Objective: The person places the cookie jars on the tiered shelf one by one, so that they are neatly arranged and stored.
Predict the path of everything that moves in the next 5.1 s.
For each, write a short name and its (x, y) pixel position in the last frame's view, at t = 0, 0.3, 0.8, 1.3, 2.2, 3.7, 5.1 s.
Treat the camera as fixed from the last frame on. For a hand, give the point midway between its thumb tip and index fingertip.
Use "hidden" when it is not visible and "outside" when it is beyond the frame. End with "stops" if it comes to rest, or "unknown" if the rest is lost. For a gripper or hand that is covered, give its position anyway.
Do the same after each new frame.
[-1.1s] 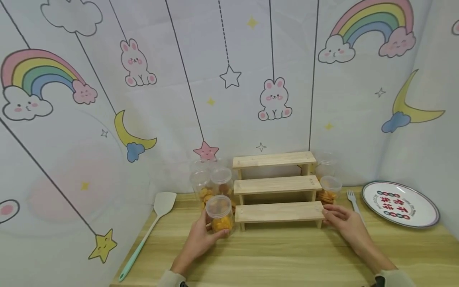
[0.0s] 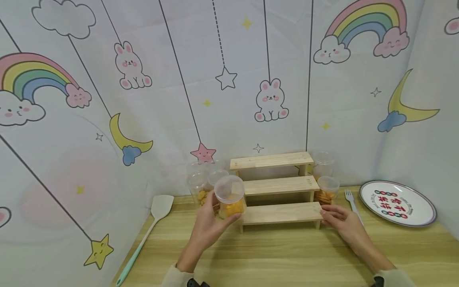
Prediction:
short clear jar of orange cookies: (231, 198) (236, 184) (244, 160) (260, 151) (288, 146) stops
left hand: (228, 200) (235, 187) (239, 163) (256, 152) (279, 151) (232, 179) (200, 196)

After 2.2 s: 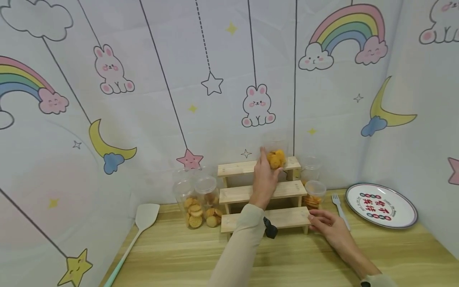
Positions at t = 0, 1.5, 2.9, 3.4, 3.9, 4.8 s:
tall clear jar of round crackers: (189, 205) (189, 205) (188, 205) (186, 203) (180, 189) (198, 163)
left hand: (267, 156) (219, 186) (187, 204) (184, 201) (177, 189) (199, 168)

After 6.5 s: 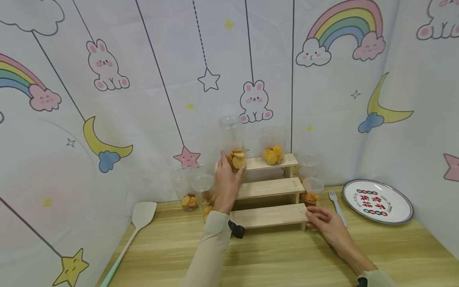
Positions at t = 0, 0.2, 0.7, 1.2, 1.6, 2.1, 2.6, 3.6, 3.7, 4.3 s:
tall clear jar of round golden biscuits: (207, 198) (207, 198) (207, 198) (207, 198) (207, 198) (206, 200) (206, 200) (206, 180) (207, 178) (243, 173)
left hand: (230, 157) (230, 158) (227, 161) (198, 174) (195, 187) (202, 198) (202, 197) (201, 179) (205, 177) (238, 171)

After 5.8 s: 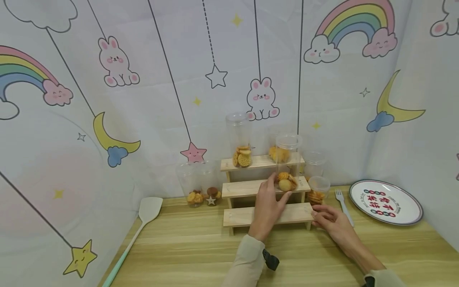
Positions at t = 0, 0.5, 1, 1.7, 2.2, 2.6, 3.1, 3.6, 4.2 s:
tall clear jar of small yellow cookies: (191, 185) (191, 185) (191, 185) (189, 184) (188, 186) (181, 178) (181, 166) (215, 170) (234, 173)
left hand: (278, 181) (273, 181) (230, 185) (187, 187) (187, 190) (180, 185) (181, 170) (216, 173) (230, 182)

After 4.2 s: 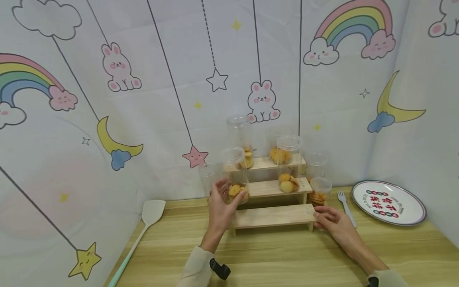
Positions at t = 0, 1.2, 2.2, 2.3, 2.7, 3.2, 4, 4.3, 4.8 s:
tall clear jar of brown and star cookies: (209, 183) (209, 183) (211, 185) (211, 185) (211, 188) (209, 191) (243, 198) stops
left hand: (232, 184) (227, 183) (209, 190) (209, 191) (210, 193) (210, 197) (239, 207) (239, 207) (228, 206)

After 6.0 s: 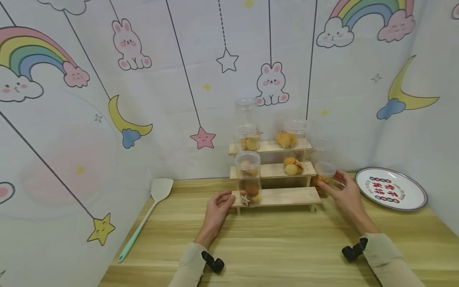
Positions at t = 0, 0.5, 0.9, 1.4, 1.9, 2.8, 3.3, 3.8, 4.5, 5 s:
short clear jar of stacked biscuits: (323, 179) (323, 180) (326, 177) (312, 180) (281, 184) (275, 184) stops
right hand: (321, 174) (319, 177) (322, 173) (307, 178) (277, 182) (272, 182) (270, 182) (282, 187) (322, 153) (316, 151)

